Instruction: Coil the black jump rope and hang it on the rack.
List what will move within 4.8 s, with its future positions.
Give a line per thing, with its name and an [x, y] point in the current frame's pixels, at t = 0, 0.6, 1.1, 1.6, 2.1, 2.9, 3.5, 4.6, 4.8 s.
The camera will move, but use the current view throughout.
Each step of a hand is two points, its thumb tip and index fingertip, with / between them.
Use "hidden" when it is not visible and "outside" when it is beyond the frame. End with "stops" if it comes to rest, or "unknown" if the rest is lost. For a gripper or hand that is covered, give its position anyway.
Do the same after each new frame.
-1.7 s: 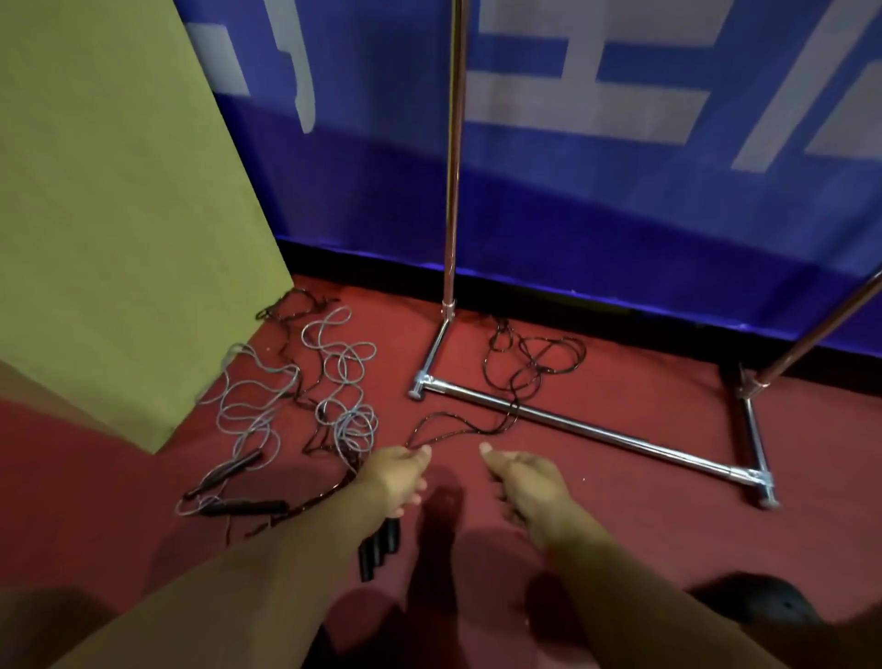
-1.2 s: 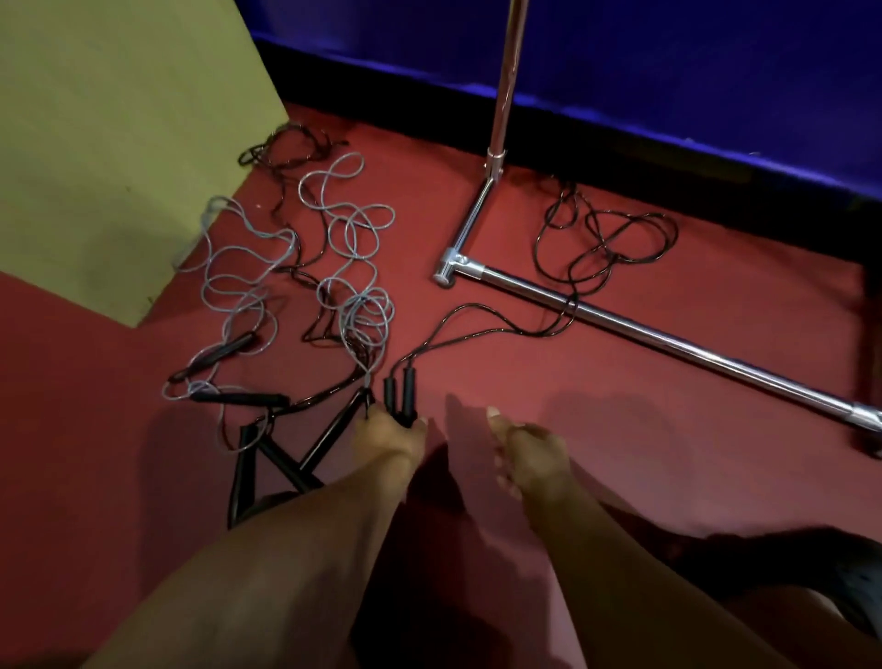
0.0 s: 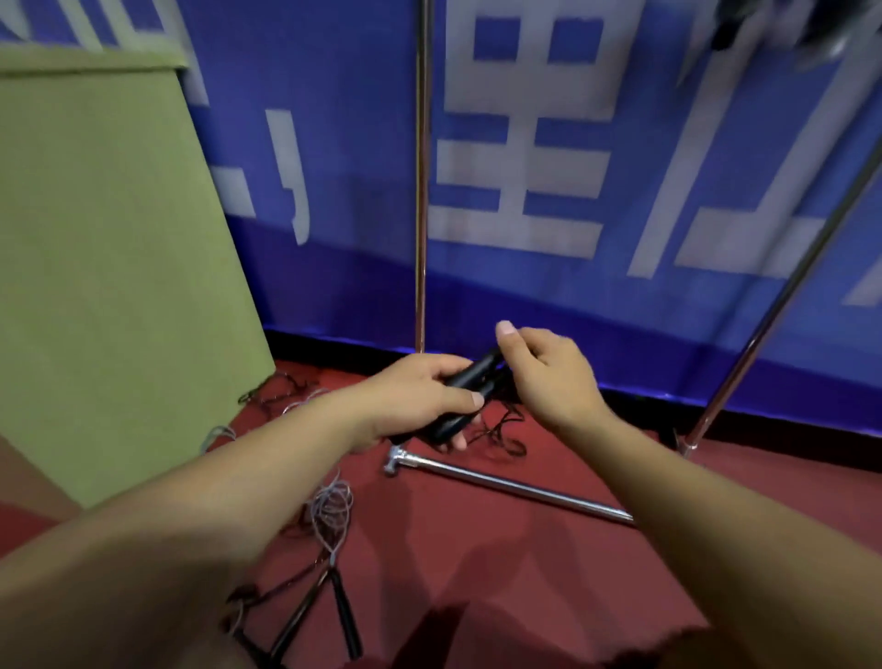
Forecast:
black jump rope: [471, 386] [523, 411] [493, 441] [478, 348] [458, 339] [358, 370] [449, 407] [518, 495] [522, 490]
left hand: [477, 404]/[488, 392] [513, 397]/[527, 363] [473, 426]/[494, 395] [430, 279]/[422, 271] [494, 342]/[515, 361] [358, 322]/[371, 334] [450, 432]/[450, 437] [517, 554]/[534, 549] [524, 548]/[542, 537]
right hand: [503, 321]/[506, 368] [537, 340]/[535, 365] [527, 373]/[521, 404] [527, 354]/[509, 369] [499, 366]/[479, 374] [502, 390]/[500, 473] [569, 371]/[590, 414] [538, 400]/[543, 401] [544, 396]/[550, 394]

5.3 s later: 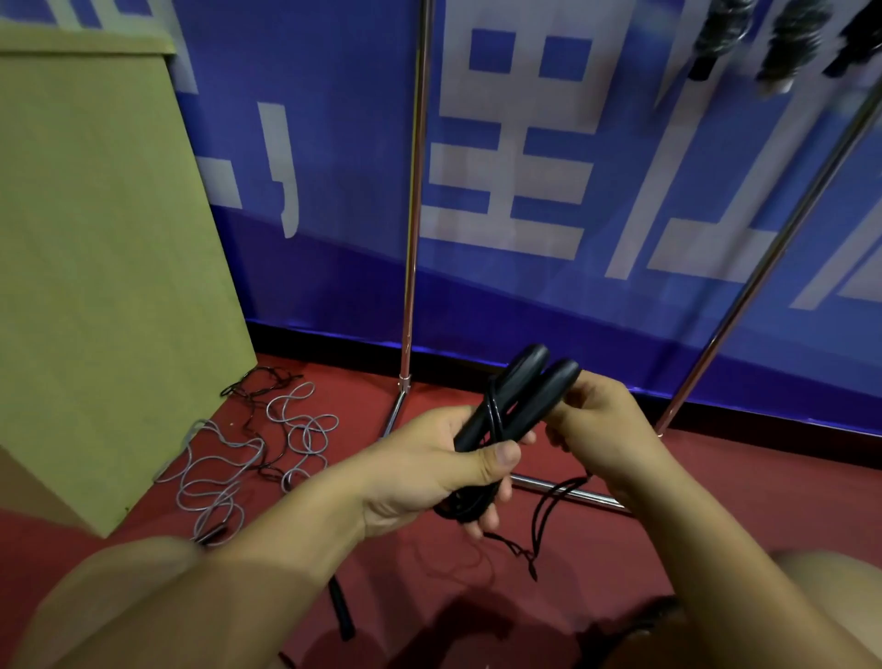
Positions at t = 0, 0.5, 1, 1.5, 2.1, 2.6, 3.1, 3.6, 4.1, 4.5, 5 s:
black jump rope: [499, 421] [493, 410] [514, 423] [447, 372] [487, 433] [509, 486] [521, 500] [522, 495] [463, 363] [443, 359] [433, 378]
left hand: [524, 449]/[532, 441] [520, 442]/[509, 440] [538, 434]/[529, 450] [466, 373]/[461, 388] [491, 459]/[477, 446] [508, 504]/[483, 496] [511, 522]/[490, 519] [529, 516]/[488, 523] [462, 388]/[474, 398] [445, 379]/[439, 404] [430, 390]/[410, 403]
right hand: [529, 396]/[530, 409] [522, 389]/[522, 400] [535, 393]/[535, 405] [517, 388]/[531, 416] [504, 430]/[512, 440] [510, 458]/[527, 448] [519, 446]/[519, 448] [507, 437]/[515, 435] [485, 425]/[485, 418] [485, 428]/[494, 427] [476, 448]/[491, 458]

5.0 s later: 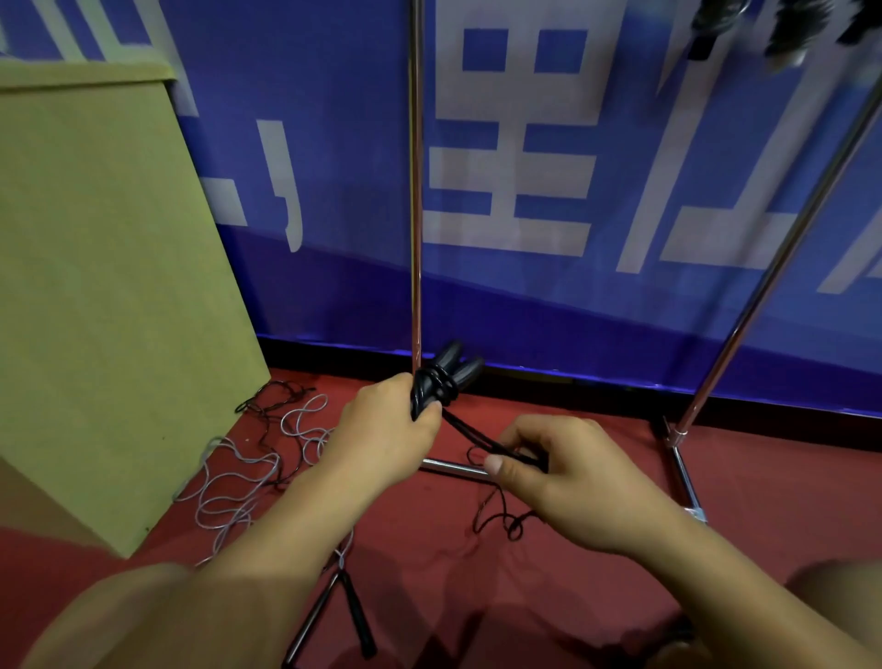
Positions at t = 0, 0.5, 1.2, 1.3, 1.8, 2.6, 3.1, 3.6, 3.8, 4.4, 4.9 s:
black jump rope: [438, 386] [511, 471] [552, 473] [548, 453] [462, 360] [441, 371] [496, 429] [537, 489] [538, 493] [559, 496] [521, 399]
left hand: [436, 398]/[416, 413] [501, 486]/[477, 489] [530, 502]/[512, 502] [528, 485]/[512, 488] [467, 380]/[466, 392] [437, 386]/[421, 388] [488, 450]/[481, 432] [515, 502]/[500, 493] [512, 506]/[495, 495] [527, 515]/[514, 517] [499, 434]/[509, 433]
right hand: [485, 459]/[501, 469] [516, 413]/[522, 432] [545, 398]/[555, 400] [537, 389]/[547, 402] [493, 415]/[500, 426] [498, 417]/[517, 451] [508, 418]/[513, 446] [525, 415]/[539, 437] [521, 414]/[533, 423] [546, 415]/[560, 398] [519, 416]/[524, 435]

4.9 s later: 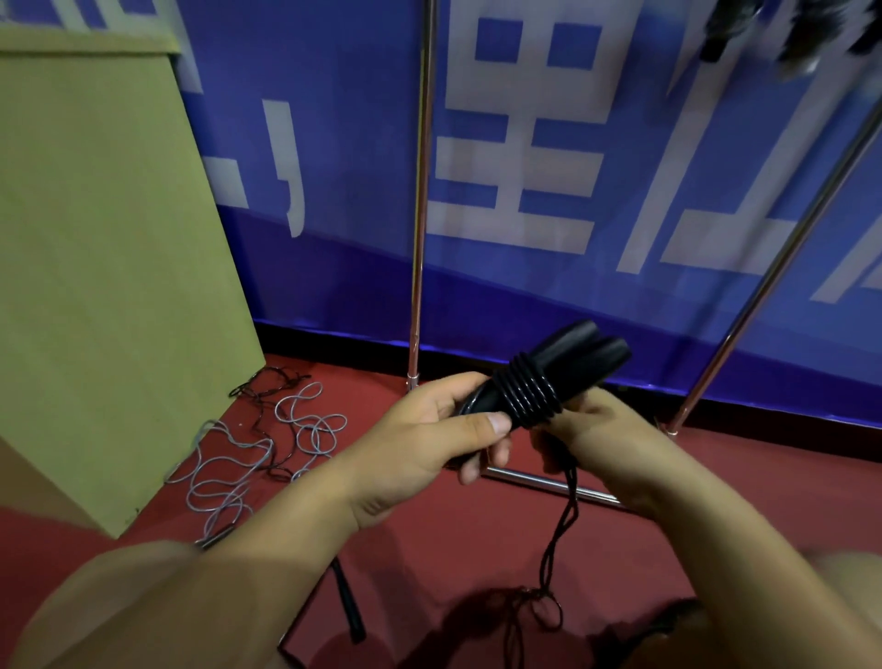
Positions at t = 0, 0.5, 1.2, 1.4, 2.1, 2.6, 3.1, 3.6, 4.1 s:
black jump rope: [526, 389] [456, 330] [430, 334] [445, 353] [515, 462] [523, 472] [543, 416] [477, 339] [447, 346]
left hand: [506, 422]/[514, 422] [445, 356]/[448, 360] [420, 351]/[418, 355] [436, 371]/[430, 376] [487, 472]/[486, 476] [487, 484]/[484, 484] [516, 455]/[532, 442] [466, 364]/[472, 376] [435, 362]/[441, 376]
right hand: [521, 407]/[527, 425] [502, 408]/[498, 393] [528, 394]/[539, 409] [556, 365]/[551, 382] [550, 381]/[545, 385] [537, 393]/[533, 388] [492, 381]/[497, 419] [493, 406]/[488, 416] [498, 422]/[504, 433]

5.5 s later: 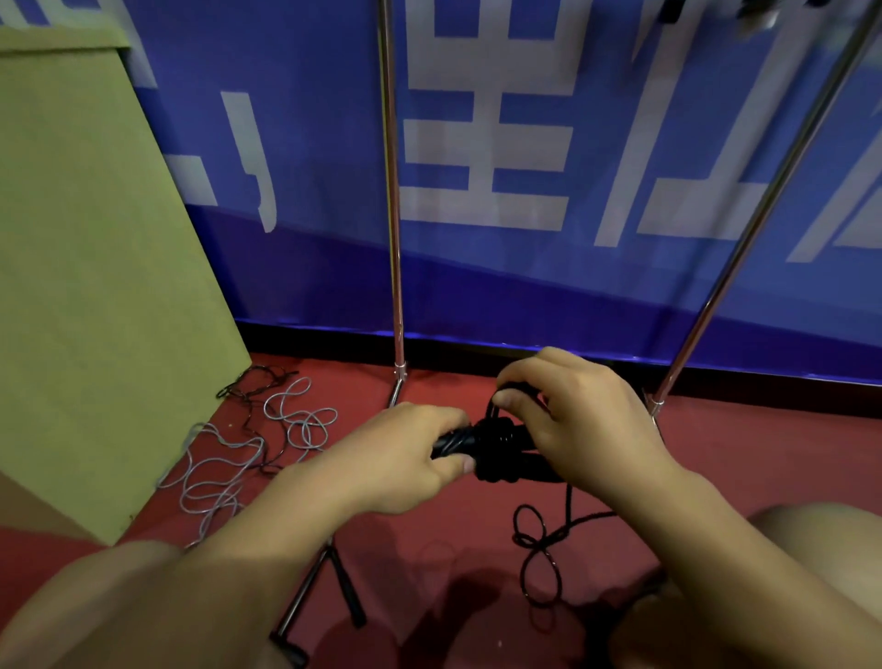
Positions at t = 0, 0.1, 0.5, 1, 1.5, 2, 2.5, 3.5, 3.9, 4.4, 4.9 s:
black jump rope: [499, 450] [498, 457] [516, 467] [467, 335] [442, 325] [418, 338] [429, 343] [500, 444] [471, 437] [481, 479] [481, 441]
left hand: [473, 457]/[453, 452] [475, 464]/[454, 459] [477, 478]/[471, 477] [445, 375]/[467, 355] [426, 354]/[438, 355] [405, 355]/[392, 350] [413, 357]/[405, 349] [470, 440]/[468, 438] [447, 432]/[443, 428] [447, 470]/[452, 463] [459, 444]/[457, 432]
right hand: [497, 391]/[496, 386] [491, 393]/[497, 385] [513, 400]/[520, 398] [482, 375]/[487, 406] [499, 389]/[493, 388] [480, 394]/[484, 403] [483, 389]/[498, 393] [530, 371]/[536, 369] [539, 361]/[535, 351] [524, 378]/[520, 372] [521, 373]/[522, 370]

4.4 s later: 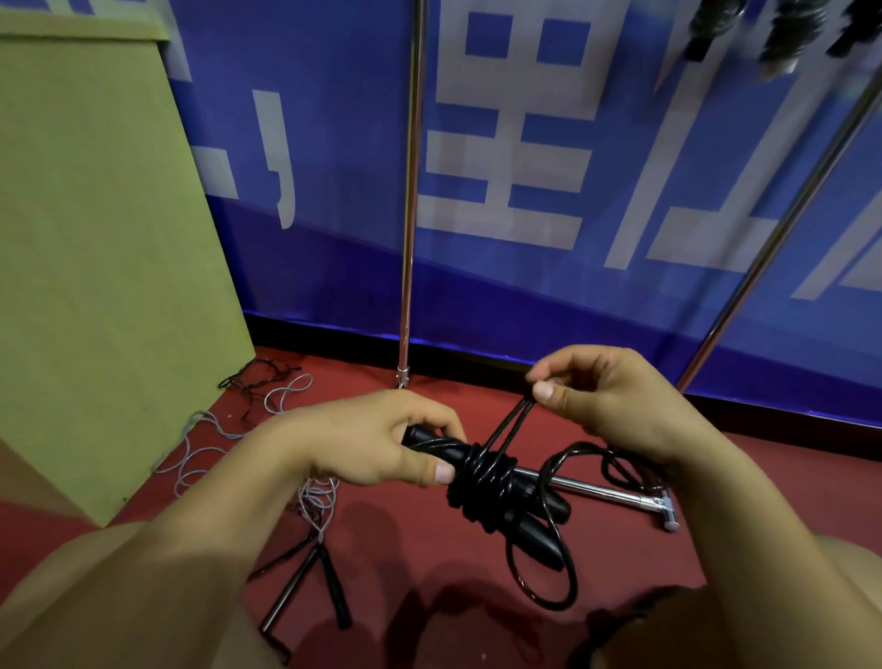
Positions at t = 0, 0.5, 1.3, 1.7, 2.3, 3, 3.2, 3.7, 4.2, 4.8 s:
black jump rope: [485, 486] [488, 448] [476, 354] [473, 400] [456, 460] [441, 457] [428, 457] [414, 460] [453, 482] [514, 455]
left hand: [453, 474]/[457, 467] [468, 449]/[466, 437] [450, 366]/[455, 365] [446, 403]/[451, 399] [424, 454]/[429, 450] [413, 452]/[419, 447] [402, 450]/[405, 448] [389, 450]/[394, 449] [426, 466]/[430, 469] [484, 448]/[494, 376]
right hand: [533, 390]/[530, 384] [531, 385]/[532, 382] [480, 403]/[472, 375] [536, 362]/[522, 377] [547, 374]/[536, 377] [503, 365]/[507, 362] [517, 373]/[512, 374] [521, 437]/[516, 445] [498, 388]/[518, 402] [483, 381]/[501, 404]

